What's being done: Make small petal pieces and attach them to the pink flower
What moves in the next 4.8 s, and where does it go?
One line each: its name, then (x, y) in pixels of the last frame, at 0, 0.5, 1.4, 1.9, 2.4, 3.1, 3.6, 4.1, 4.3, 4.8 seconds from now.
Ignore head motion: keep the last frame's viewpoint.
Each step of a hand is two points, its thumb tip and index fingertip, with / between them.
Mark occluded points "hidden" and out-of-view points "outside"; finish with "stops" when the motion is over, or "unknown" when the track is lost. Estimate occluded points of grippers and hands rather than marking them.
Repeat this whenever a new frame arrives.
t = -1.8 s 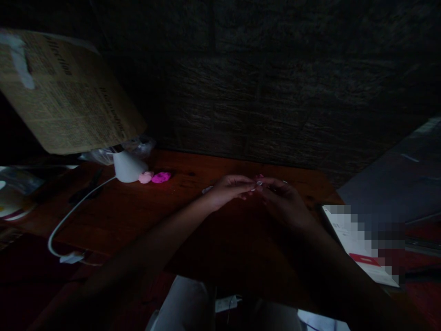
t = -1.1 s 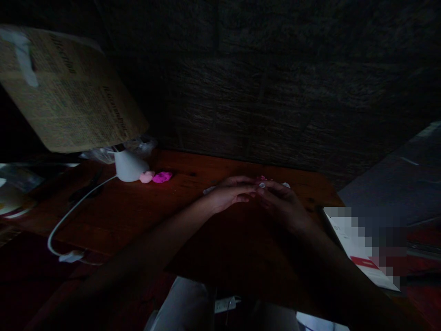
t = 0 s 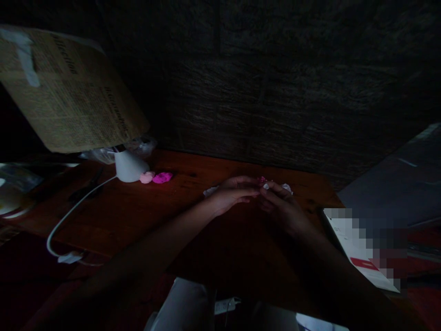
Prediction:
small white clay petal: (266, 187) (265, 186) (263, 182) (262, 183) (260, 180) (266, 179) (268, 184) (269, 184) (270, 185) (257, 201)
left hand: (263, 192)/(261, 183) (264, 193)/(261, 184) (262, 189)/(259, 182) (262, 189)/(258, 183) (261, 185)/(257, 180) (260, 186)/(260, 180) (263, 190)/(261, 182) (262, 190)/(262, 183) (261, 191)/(261, 182) (224, 185)/(219, 181)
right hand: (261, 190)/(262, 188) (259, 190)/(260, 188) (260, 185)/(260, 184) (259, 185)/(260, 185) (259, 186)/(259, 182) (262, 187)/(259, 184) (263, 190)/(262, 186) (264, 189)/(264, 186) (263, 190)/(261, 187) (251, 201)/(249, 200)

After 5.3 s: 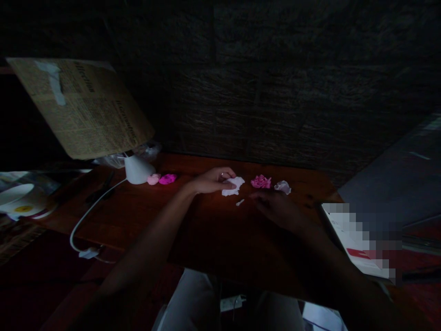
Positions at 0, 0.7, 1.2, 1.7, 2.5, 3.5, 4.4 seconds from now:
flat lump of white clay: (233, 186) (243, 191) (244, 190) (230, 178) (220, 184) stops
small white clay petal: hidden hidden hidden (251, 193) (253, 187) stops
left hand: (236, 189)/(236, 181) (246, 193)/(247, 184) (246, 191)/(247, 180) (230, 180)/(234, 174) (247, 184)/(249, 182) (254, 189)/(255, 188) (257, 191)/(258, 184)
right hand: (254, 202)/(245, 201) (246, 194)/(245, 197) (246, 195)/(246, 200) (252, 192)/(247, 189) (251, 190)/(247, 188) (253, 187)/(249, 192) (258, 187)/(258, 186)

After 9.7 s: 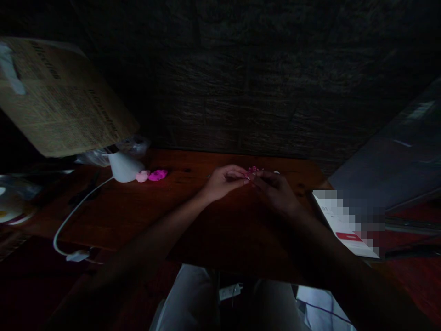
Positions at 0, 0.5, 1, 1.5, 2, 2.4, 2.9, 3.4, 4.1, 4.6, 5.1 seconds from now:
left hand: (251, 183)/(247, 176) (250, 179)/(247, 175) (248, 177)/(246, 175) (245, 174)/(243, 174) (246, 174)/(243, 174) (246, 174)/(243, 174) (249, 179)/(247, 177) stops

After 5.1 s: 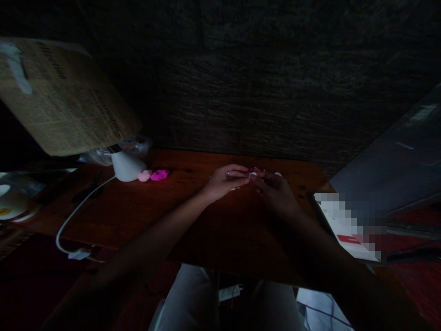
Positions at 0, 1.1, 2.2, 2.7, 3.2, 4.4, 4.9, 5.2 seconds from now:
small white clay petal: (233, 189) hidden (238, 175) (238, 171) (239, 172) (248, 174) stops
left hand: (251, 182)/(248, 171) (237, 190)/(234, 189) (243, 182)/(242, 172) (244, 177)/(241, 167) (242, 177)/(239, 170) (250, 182)/(245, 174) stops
right hand: (248, 177)/(247, 180) (252, 173)/(250, 175) (248, 179)/(247, 181) (255, 173)/(254, 172) stops

